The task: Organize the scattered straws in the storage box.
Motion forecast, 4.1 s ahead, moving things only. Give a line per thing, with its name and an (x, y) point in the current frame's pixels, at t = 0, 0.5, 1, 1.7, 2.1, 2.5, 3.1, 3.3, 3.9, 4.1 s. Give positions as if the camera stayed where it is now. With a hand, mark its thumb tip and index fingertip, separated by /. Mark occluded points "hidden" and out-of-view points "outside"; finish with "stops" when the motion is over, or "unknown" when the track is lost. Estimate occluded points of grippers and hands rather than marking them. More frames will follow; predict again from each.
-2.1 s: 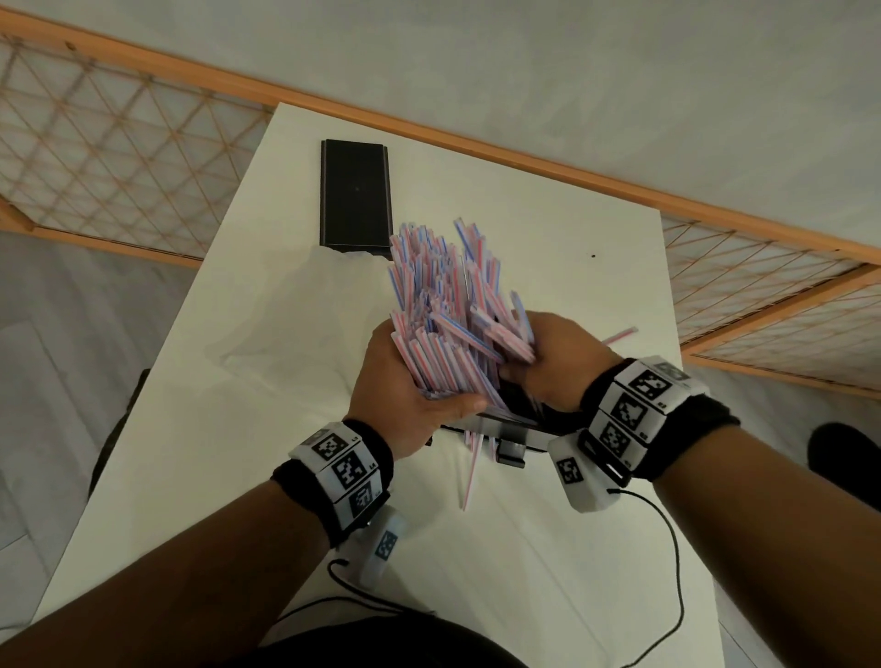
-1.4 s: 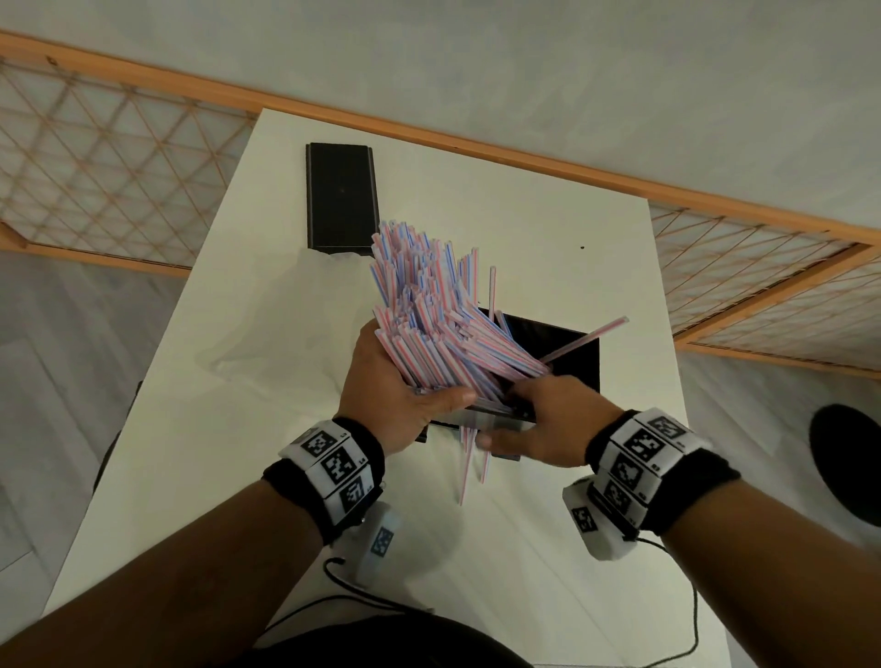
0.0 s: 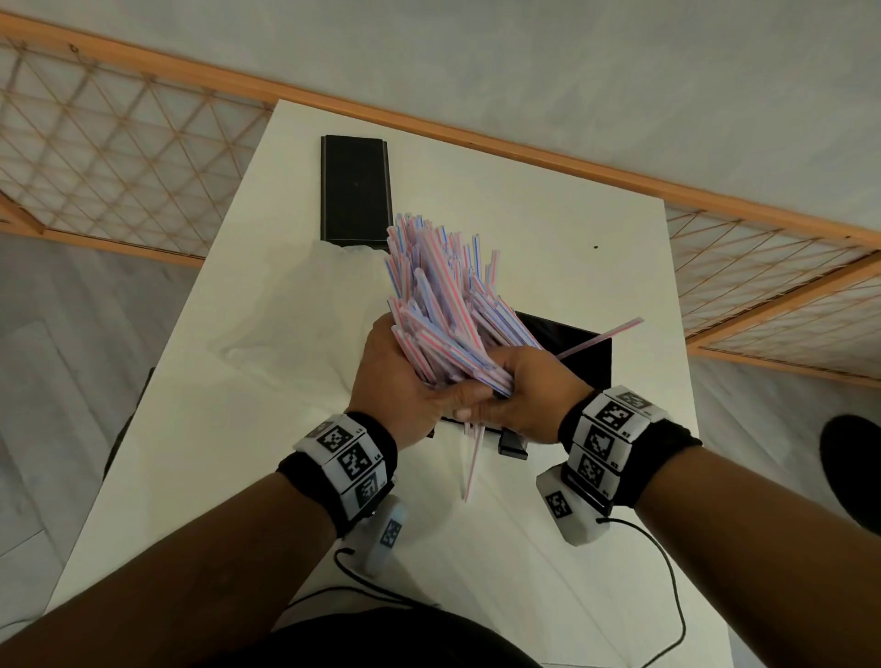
bundle of pink and blue striped straws: (447, 303) (456, 310) (461, 305) (455, 306) (453, 307) (453, 307) (458, 311) (468, 312) (457, 304) (457, 304)
single pink striped straw: hidden hidden hidden hidden hidden hidden (506, 292) (586, 230) (566, 316) (557, 313)
left hand: (488, 378)/(440, 316) (475, 369)/(437, 328) (491, 395)/(457, 327) (480, 385)/(438, 331) (499, 391)/(447, 321) (480, 374)/(420, 320) (475, 301)/(382, 244) (486, 283)/(398, 201) (553, 378)/(545, 357) (553, 373)/(562, 361)
right hand: (455, 418)/(464, 394) (479, 440)/(508, 418) (465, 434)/(487, 415) (459, 430)/(455, 386) (452, 419)/(489, 396) (518, 397)/(530, 385) (512, 235)/(520, 242) (638, 131)/(628, 146) (565, 314)/(555, 281) (578, 337)/(567, 271)

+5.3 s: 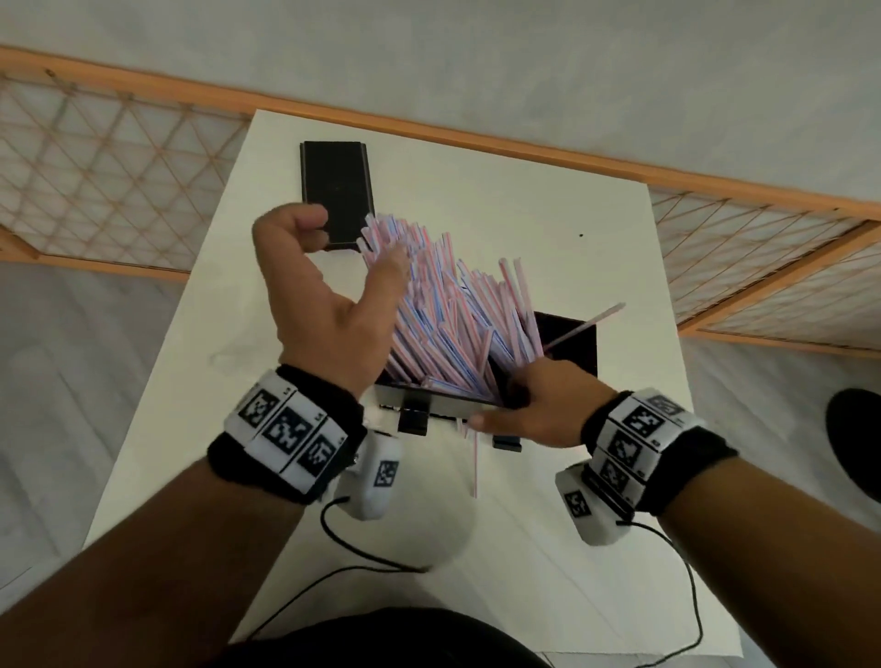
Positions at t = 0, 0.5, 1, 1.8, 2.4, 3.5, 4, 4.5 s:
bundle of pink and blue striped straws: (446, 311) (443, 303) (440, 298) (430, 296) (436, 287) (457, 315) (474, 318) (463, 314)
left hand: (395, 253)/(334, 222) (435, 300)/(384, 276) (438, 305)/(386, 282) (473, 336)/(388, 275) (481, 337)/(391, 274) (392, 249)/(351, 226) (447, 241)/(360, 193) (409, 267)/(381, 259)
right hand: (467, 421)/(531, 423) (465, 429)/(491, 398) (457, 423)/(485, 389) (436, 419)/(446, 388) (441, 372)/(461, 352) (515, 375)/(541, 376) (552, 326)/(540, 308) (575, 340)/(566, 305)

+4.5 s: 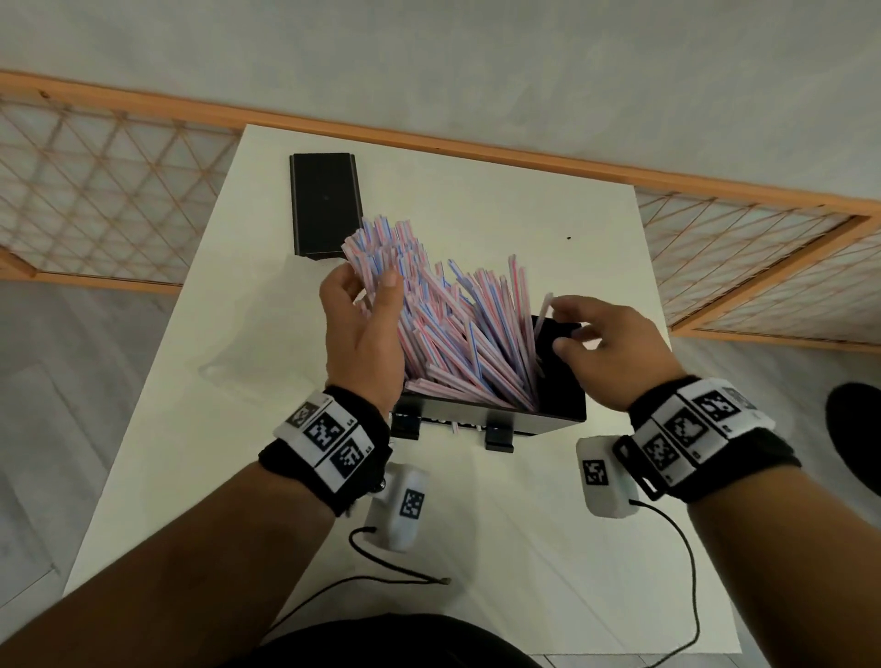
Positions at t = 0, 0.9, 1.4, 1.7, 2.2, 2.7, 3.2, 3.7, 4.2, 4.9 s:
bundle of pink and blue striped straws: (446, 317) (432, 307) (431, 305) (431, 308) (432, 307) (433, 305) (422, 303) (434, 312) (447, 312) (426, 307)
left hand: (389, 272)/(365, 265) (402, 293)/(364, 278) (409, 289)/(361, 274) (408, 285)/(361, 269) (405, 292)/(354, 282) (413, 302)/(352, 280) (418, 292)/(357, 282) (432, 307)/(364, 282) (432, 294)/(369, 273) (412, 265)/(370, 259)
right hand: (559, 340)/(550, 306) (447, 423)/(469, 394) (428, 430)/(440, 373) (426, 423)/(453, 382) (445, 424)/(472, 394) (428, 429)/(441, 375) (411, 419)/(423, 366) (481, 450)/(497, 422) (528, 388)/(566, 355) (438, 361)/(447, 292)

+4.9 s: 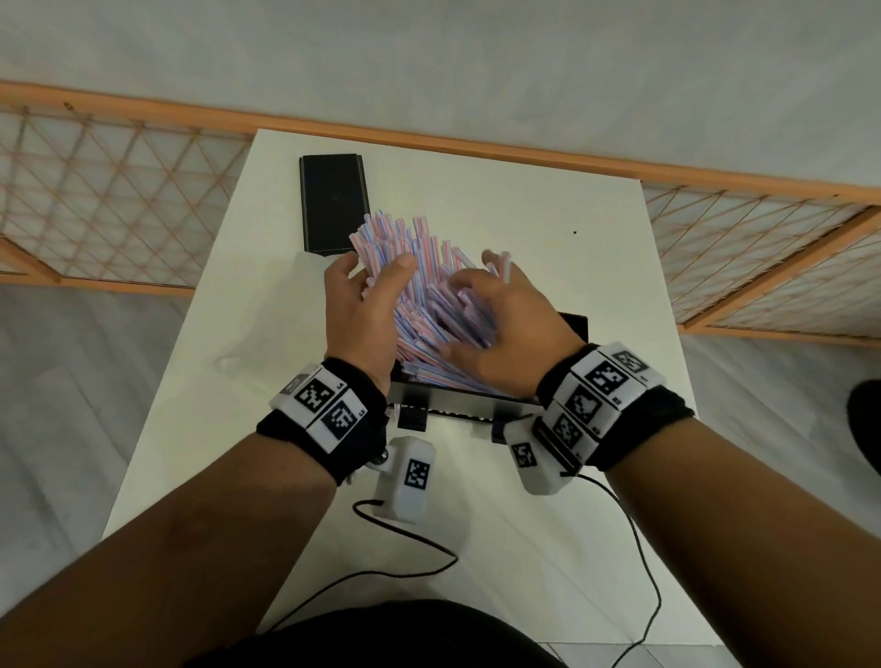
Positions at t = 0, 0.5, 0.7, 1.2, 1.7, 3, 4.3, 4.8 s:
left hand: (414, 252)/(375, 251) (382, 242)/(373, 265) (362, 244)/(390, 264) (433, 362)/(391, 307) (416, 317)/(397, 317) (431, 289)/(406, 313) (435, 299)/(404, 332) (431, 292)/(399, 315)
right hand: (442, 349)/(450, 282) (423, 349)/(425, 301) (437, 356)/(425, 318) (474, 407)/(498, 389) (439, 405)/(458, 385) (441, 392)/(458, 362) (442, 397)/(459, 361) (451, 391)/(476, 372)

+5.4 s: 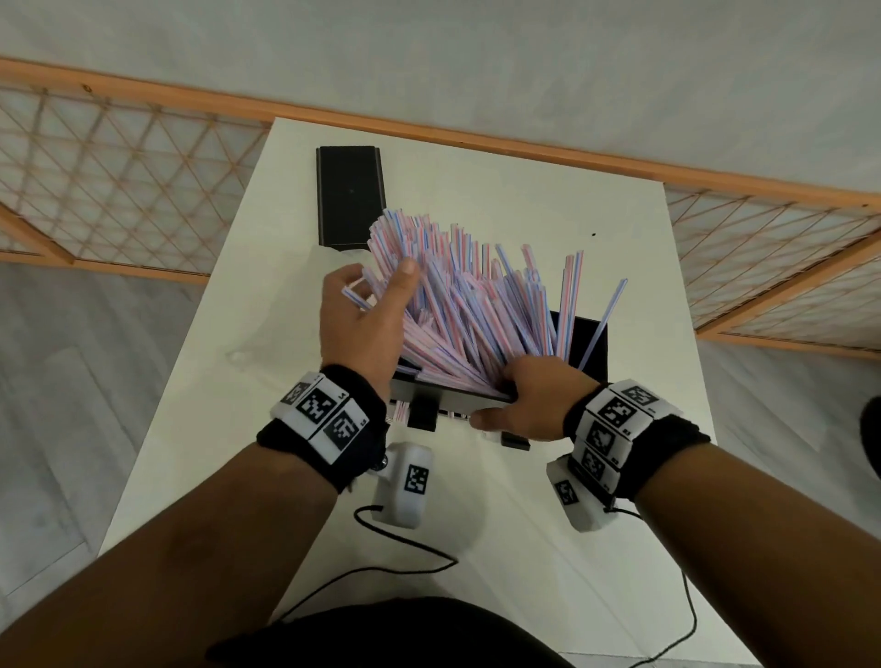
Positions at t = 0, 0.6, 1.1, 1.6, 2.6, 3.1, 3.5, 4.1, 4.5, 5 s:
bundle of pink and blue striped straws: (460, 303) (461, 301) (466, 290) (460, 289) (466, 282) (462, 307) (468, 312) (482, 298) (475, 307) (475, 302)
left hand: (415, 252)/(382, 261) (381, 251)/(381, 278) (395, 261)/(379, 292) (379, 271)/(375, 274) (418, 314)/(397, 316) (438, 247)/(420, 254) (465, 221)/(451, 241) (549, 262)/(533, 252) (373, 218)/(334, 219) (431, 262)/(391, 257)
right hand: (468, 418)/(513, 409) (438, 405)/(484, 392) (408, 400)/(400, 319) (419, 390)/(414, 315) (433, 374)/(433, 327) (471, 326)/(485, 302) (446, 314)/(459, 282) (475, 326)/(481, 356) (490, 393)/(530, 384) (457, 409)/(484, 374)

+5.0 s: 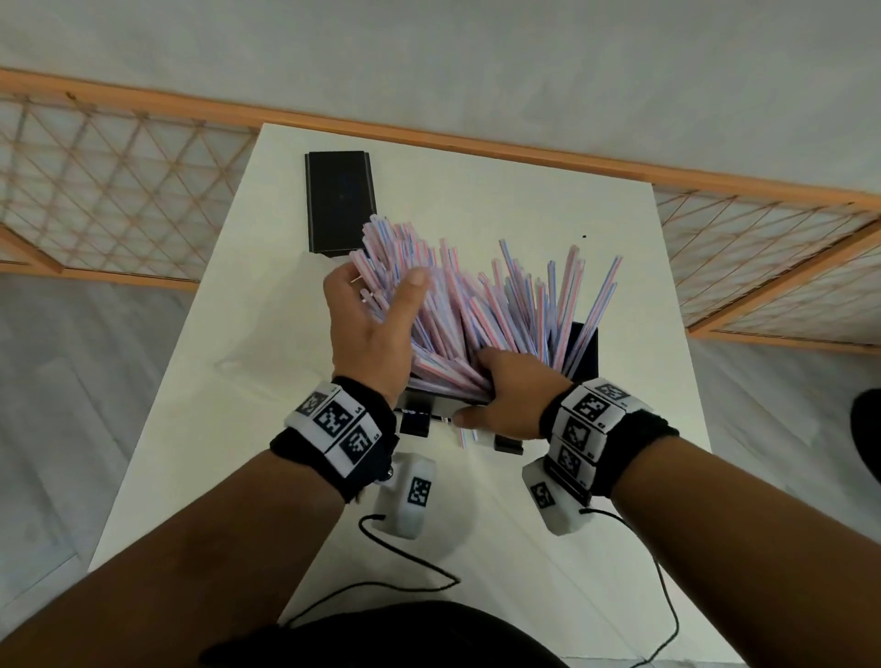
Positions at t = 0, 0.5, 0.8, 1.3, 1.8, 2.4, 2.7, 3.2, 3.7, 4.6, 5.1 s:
bundle of pink and blue striped straws: (465, 309) (454, 299) (454, 304) (464, 311) (457, 300) (451, 299) (453, 303) (458, 307) stops
left hand: (419, 270)/(380, 265) (454, 307)/(375, 267) (454, 309)/(375, 266) (403, 280)/(369, 271) (442, 298)/(370, 266) (440, 301)/(367, 272) (440, 314)/(369, 273) (400, 280)/(363, 274) (420, 286)/(365, 275) (408, 284)/(363, 275) (392, 280)/(365, 276)
right hand: (450, 415)/(477, 379) (449, 421)/(468, 356) (444, 418)/(471, 354) (473, 422)/(471, 379) (437, 419)/(479, 403) (424, 408)/(453, 363) (461, 409)/(479, 363) (437, 425)/(461, 396) (435, 426)/(447, 384) (451, 428)/(466, 387) (439, 428)/(460, 393)

